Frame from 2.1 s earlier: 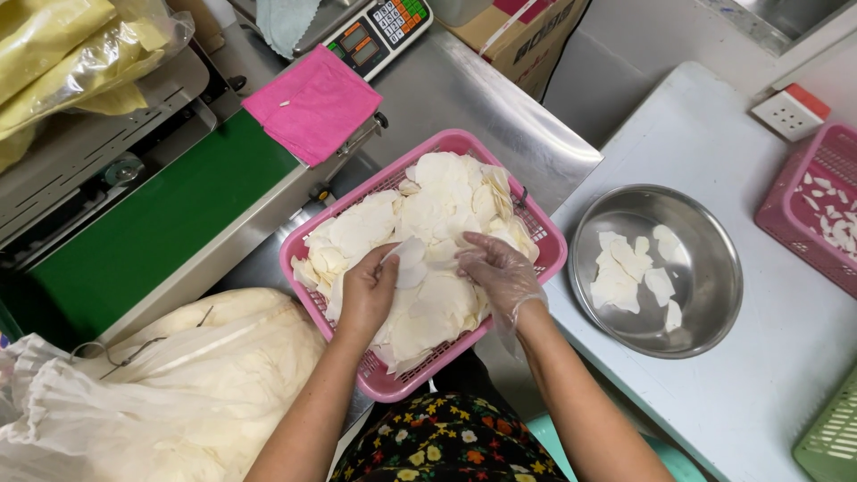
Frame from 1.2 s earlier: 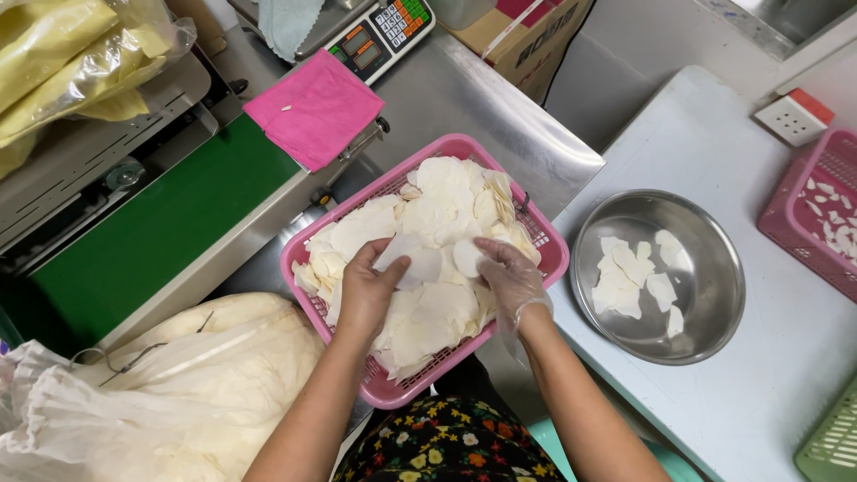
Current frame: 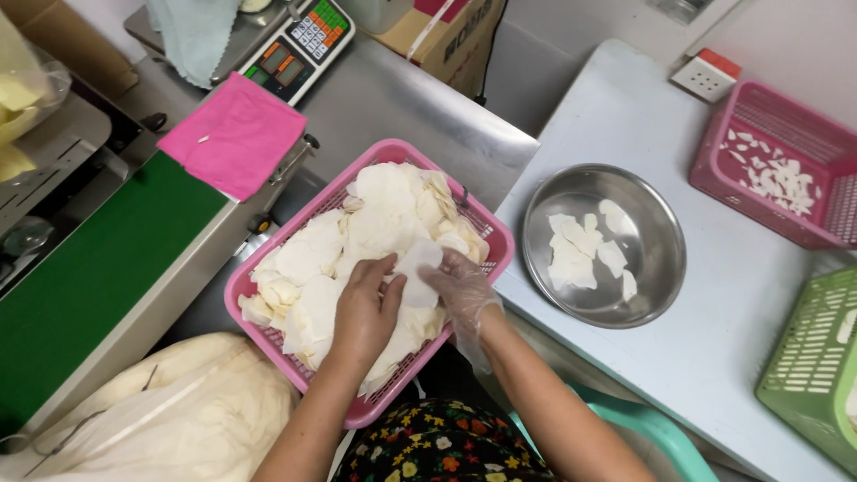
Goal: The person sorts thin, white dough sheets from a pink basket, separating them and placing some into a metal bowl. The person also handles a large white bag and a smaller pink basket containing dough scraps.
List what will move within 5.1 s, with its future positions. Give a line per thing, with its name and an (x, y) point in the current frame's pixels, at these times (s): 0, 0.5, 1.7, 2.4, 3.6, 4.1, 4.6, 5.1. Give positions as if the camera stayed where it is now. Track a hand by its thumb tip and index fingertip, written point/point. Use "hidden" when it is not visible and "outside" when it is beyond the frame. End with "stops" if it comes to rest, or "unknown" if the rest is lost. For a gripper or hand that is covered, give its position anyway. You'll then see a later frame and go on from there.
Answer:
thin white dough slice: (420, 270) (610, 220) stops
small round white dough slice: hidden hidden hidden hidden (351, 276) (356, 277) (389, 264) (436, 247)
left hand: (398, 276)/(392, 259) (349, 281)/(346, 261) (344, 261)/(358, 250) (370, 284)/(364, 268) (345, 276)/(349, 268) (350, 278)/(354, 270) (380, 269)/(378, 259) (392, 259)/(388, 250)
right hand: (422, 266)/(426, 253) (584, 227)/(595, 247) (390, 284)/(395, 253) (394, 296)/(403, 278) (423, 246)/(423, 236) (416, 258)/(422, 248) (403, 265)/(402, 248) (441, 251)/(443, 234)

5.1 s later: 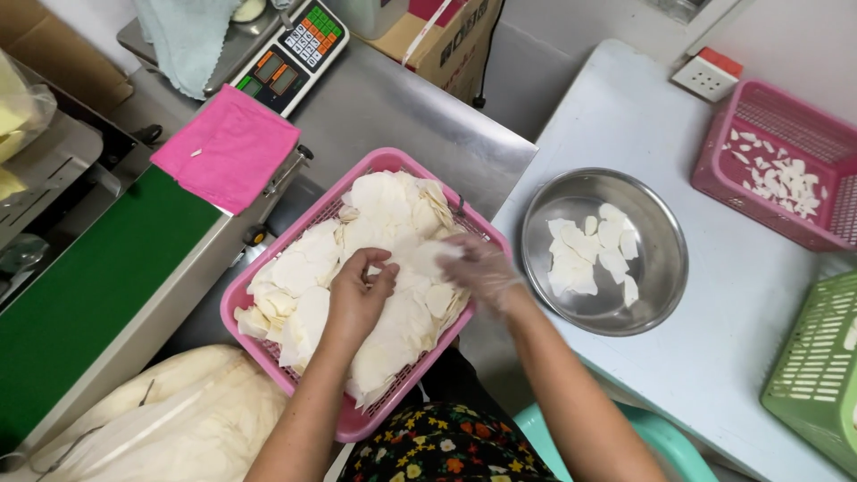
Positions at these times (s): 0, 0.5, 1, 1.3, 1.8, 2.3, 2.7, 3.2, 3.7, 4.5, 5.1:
small round white dough slice: (434, 257) (608, 225) (608, 225) (608, 225) (608, 225) hidden hidden hidden hidden hidden hidden
round white dough slice: hidden (446, 258) (446, 258) (432, 258) (434, 264) (612, 238) (610, 230) (610, 230) (610, 230) hidden hidden
thin white dough slice: hidden hidden hidden hidden hidden hidden hidden hidden (393, 289) (604, 245) (594, 254)
left hand: (390, 269)/(386, 260) (361, 278)/(363, 271) (359, 291)/(361, 285) (360, 293)/(361, 280) (378, 280)/(382, 265) (359, 279)/(362, 269) (362, 281)/(365, 272) (343, 294)/(350, 283) (389, 284)/(384, 266) (339, 279)/(344, 269) (369, 293)/(365, 288)
right hand: (439, 262)/(441, 244) (524, 253)/(545, 235) (445, 275)/(447, 240) (441, 259)/(439, 238) (446, 265)/(449, 244) (627, 233)/(634, 239) (421, 293)/(422, 267) (418, 269)/(417, 257) (400, 300)/(395, 264) (599, 248)/(631, 242) (399, 302)/(391, 268)

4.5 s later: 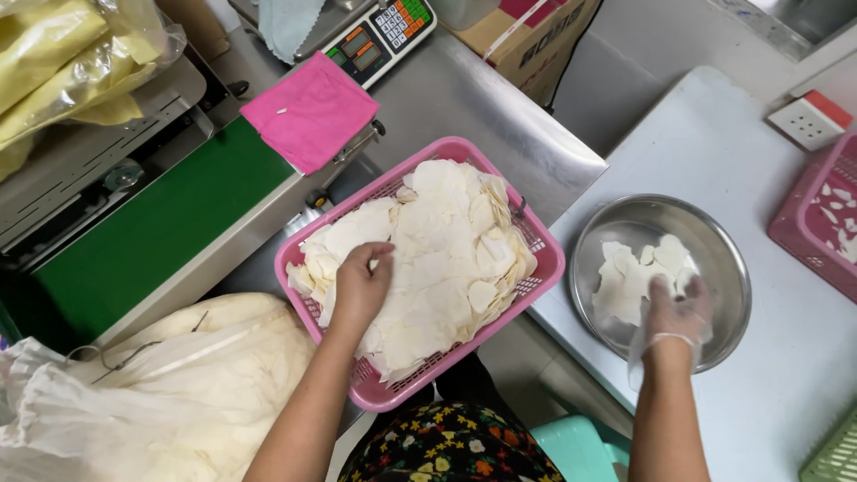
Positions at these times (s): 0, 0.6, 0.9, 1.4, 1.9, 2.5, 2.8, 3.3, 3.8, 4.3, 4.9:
pink basket of white sheets: (419, 272) (419, 272) (419, 272) (419, 272) (419, 272) (455, 245) (493, 217) stops
thin white dough slice: hidden hidden (414, 271) (450, 256) (626, 266) hidden hidden hidden hidden hidden hidden
left hand: (389, 256)/(395, 248) (414, 276)/(411, 271) (399, 272)/(400, 260) (408, 254)/(414, 249) (345, 271)/(347, 257) (359, 289)/(354, 294) (371, 250)/(372, 255) (380, 243)/(385, 234) (439, 255)/(437, 239) (384, 248)/(380, 248) (428, 265)/(433, 234)
right hand: (654, 278)/(689, 279) (441, 290)/(439, 256) (428, 275)/(423, 252) (467, 253)/(468, 237) (609, 271)/(641, 262) (582, 230)/(582, 205) (614, 214)/(627, 189) (454, 252)/(446, 229) (451, 254)/(452, 245) (450, 264)/(448, 239) (455, 260)/(453, 253)

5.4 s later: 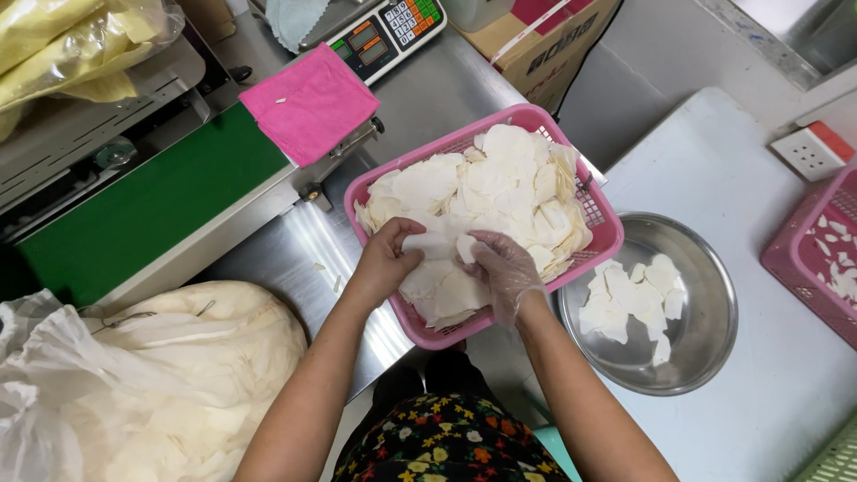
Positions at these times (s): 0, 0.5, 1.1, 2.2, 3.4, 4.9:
thin white dough slice: (434, 245) (456, 250) (669, 272) hidden (664, 270) (664, 270)
left hand: (421, 255)/(426, 230) (448, 256)/(445, 239) (461, 245)/(460, 220) (425, 227)/(426, 211) (454, 266)/(450, 255) (453, 234)/(458, 224)
right hand: (471, 245)/(468, 230) (476, 249)/(464, 240) (673, 276)/(705, 281) (617, 237)/(626, 224) (516, 258)/(510, 237) (510, 240)/(509, 226)

